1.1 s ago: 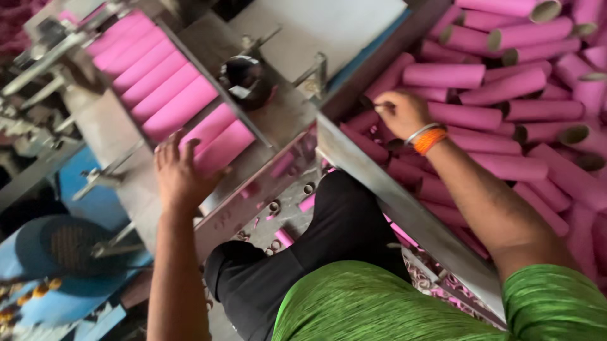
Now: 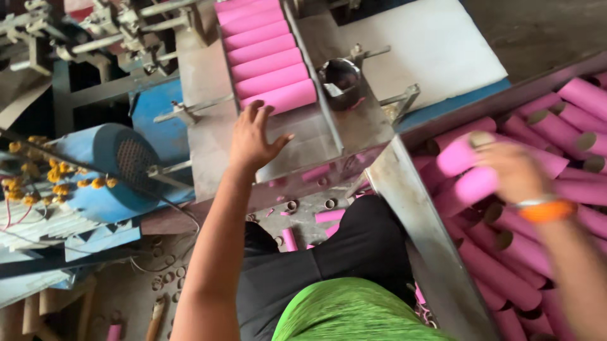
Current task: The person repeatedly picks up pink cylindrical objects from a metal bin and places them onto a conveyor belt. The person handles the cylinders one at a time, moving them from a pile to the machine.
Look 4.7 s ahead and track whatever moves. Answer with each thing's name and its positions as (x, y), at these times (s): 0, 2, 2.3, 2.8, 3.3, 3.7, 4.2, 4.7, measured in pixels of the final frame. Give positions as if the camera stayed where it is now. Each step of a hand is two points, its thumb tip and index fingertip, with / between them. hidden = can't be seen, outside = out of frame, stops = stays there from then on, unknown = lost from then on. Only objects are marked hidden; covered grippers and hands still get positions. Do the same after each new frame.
pair of pink tubes: (469, 169) (520, 81) (391, 53) (375, 57) (307, 107) (296, 105) (299, 98) (299, 98)
left hand: (291, 135)/(271, 108) (290, 124)/(272, 102) (292, 124)/(272, 103) (291, 120)/(270, 98) (299, 148)/(289, 120) (288, 141)/(280, 112) (294, 129)/(283, 101) (292, 131)/(285, 110)
right hand: (493, 167)/(478, 164) (567, 69)/(569, 51) (407, 5)/(407, 2) (381, 12)/(375, 4) (326, 86)/(328, 76) (455, 111)/(461, 103) (462, 193)/(481, 184) (442, 147)/(458, 142)

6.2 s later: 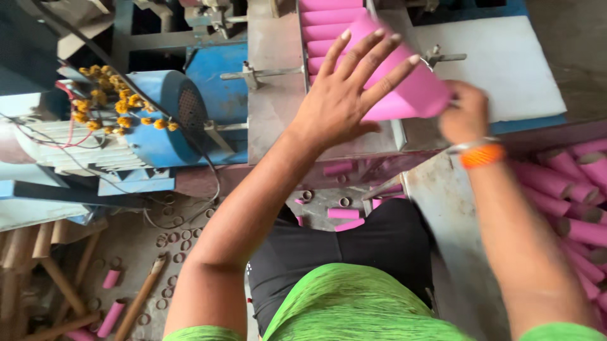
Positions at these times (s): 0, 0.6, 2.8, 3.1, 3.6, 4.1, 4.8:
pair of pink tubes: (403, 81) (368, 104) (354, 67) (354, 67) hidden hidden hidden
pair of pink tubes: hidden hidden (580, 141) (376, 113) (364, 107) (350, 78) (350, 78)
pair of pink tubes: hidden hidden hidden hidden hidden (557, 266) (495, 234)
left hand: (373, 129)/(403, 63) (339, 121)/(359, 85) (360, 113)/(350, 86) (355, 144)/(349, 96) (334, 135)/(340, 112) (343, 128)/(339, 95) (349, 121)/(351, 95)
right hand: (439, 98)/(433, 88) (401, 108)/(400, 94) outside (411, 97)/(408, 89) (503, 137)/(505, 129) (573, 293)/(599, 292) (502, 255)/(508, 249)

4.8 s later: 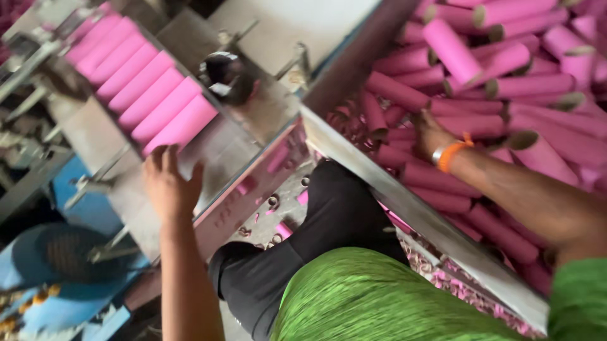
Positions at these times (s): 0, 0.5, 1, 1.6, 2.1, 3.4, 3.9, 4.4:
pair of pink tubes: (403, 134) (326, 49) (233, 134) (200, 129) (171, 115) (171, 115) (171, 115) hidden
pair of pink tubes: hidden hidden hidden hidden hidden (326, 74) (243, 140) (207, 136)
left hand: (199, 163)/(176, 146) (190, 161)/(154, 145) (194, 158)/(181, 139) (219, 164)/(189, 140) (197, 156)/(167, 145) (181, 155)/(146, 139) (195, 154)/(180, 142) (224, 170)/(197, 146)
right hand: (420, 146)/(423, 137) (346, 43)/(341, 37) (238, 100)/(233, 79) (351, 56)/(356, 42) (387, 134)/(396, 113) (360, 60)/(342, 58) (256, 116)/(246, 117) (257, 107)/(241, 95)

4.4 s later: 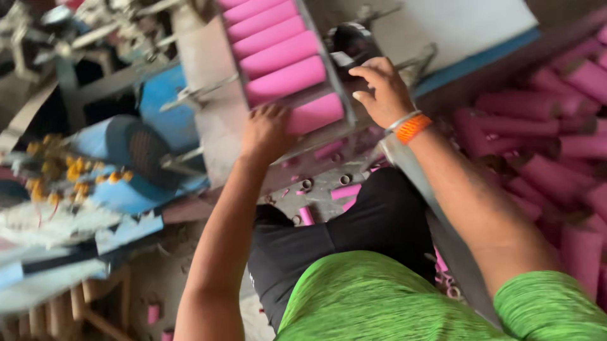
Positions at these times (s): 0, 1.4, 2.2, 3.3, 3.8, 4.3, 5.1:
pair of pink tubes: (302, 102) (291, 74) (291, 74) hidden hidden hidden hidden
pair of pink tubes: hidden (539, 179) (317, 109) (292, 79) stops
pair of pink tubes: hidden hidden hidden hidden hidden (569, 118) (393, 102)
left hand: (303, 139)/(291, 108) (302, 120)/(290, 98) (308, 137)/(302, 114) (293, 124)/(281, 97) (289, 131)/(277, 106) (299, 124)/(283, 100) (315, 129)/(304, 98)
right hand: (363, 96)/(357, 79) (554, 169)/(546, 163) (356, 93)/(345, 86) (526, 187)/(530, 169) (494, 175)/(509, 160) outside (442, 66)/(448, 55)

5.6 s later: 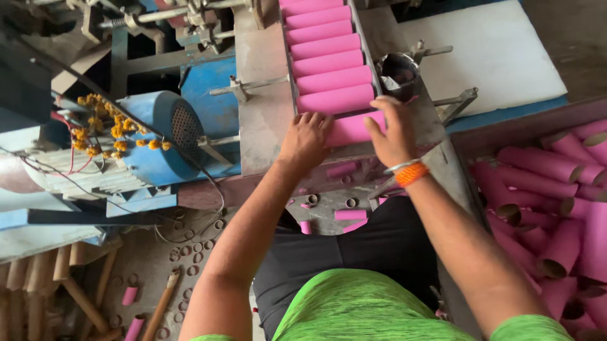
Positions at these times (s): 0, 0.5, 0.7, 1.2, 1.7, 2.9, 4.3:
pair of pink tubes: (345, 117) (337, 101) (338, 95) (338, 95) (338, 95) hidden hidden
pair of pink tubes: hidden hidden hidden (547, 245) (580, 239) (354, 122) (343, 90)
left hand: (333, 149)/(331, 119) (332, 131)/(325, 98) (330, 124)/(325, 98) (324, 133)/(316, 113) (332, 134)/(324, 115) (328, 134)/(321, 105) (333, 144)/(337, 112)
right hand: (372, 117)/(380, 103) (523, 208)/(532, 201) (504, 211)/(512, 202) (586, 274)/(581, 271) (594, 252)/(595, 252) (393, 126)/(401, 108) (544, 232)/(547, 229)

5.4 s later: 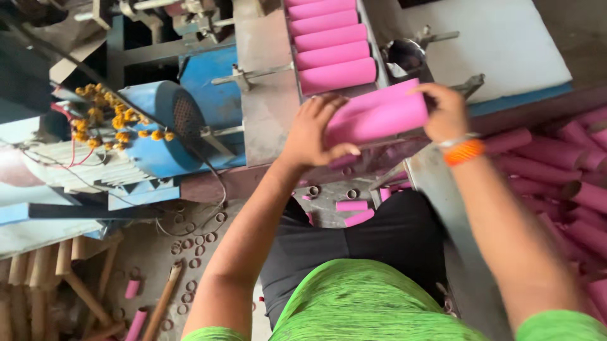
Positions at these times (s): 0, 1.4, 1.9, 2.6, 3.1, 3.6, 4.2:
pair of pink tubes: (376, 115) (328, 84) (328, 84) (328, 84) hidden hidden hidden
pair of pink tubes: hidden hidden (556, 217) (347, 113) (338, 108) (329, 89) (329, 89)
left hand: (351, 146)/(341, 103) (333, 133)/(328, 102) (343, 132)/(332, 102) (329, 137)/(335, 114) (348, 140)/(342, 100) (341, 124)/(334, 97) (342, 125)/(330, 99)
right hand: (417, 106)/(411, 95) (454, 213)/(452, 194) (580, 210)/(578, 198) (389, 104)/(386, 90) (555, 210)/(557, 202) (463, 208)/(462, 198) (576, 199)/(583, 202)

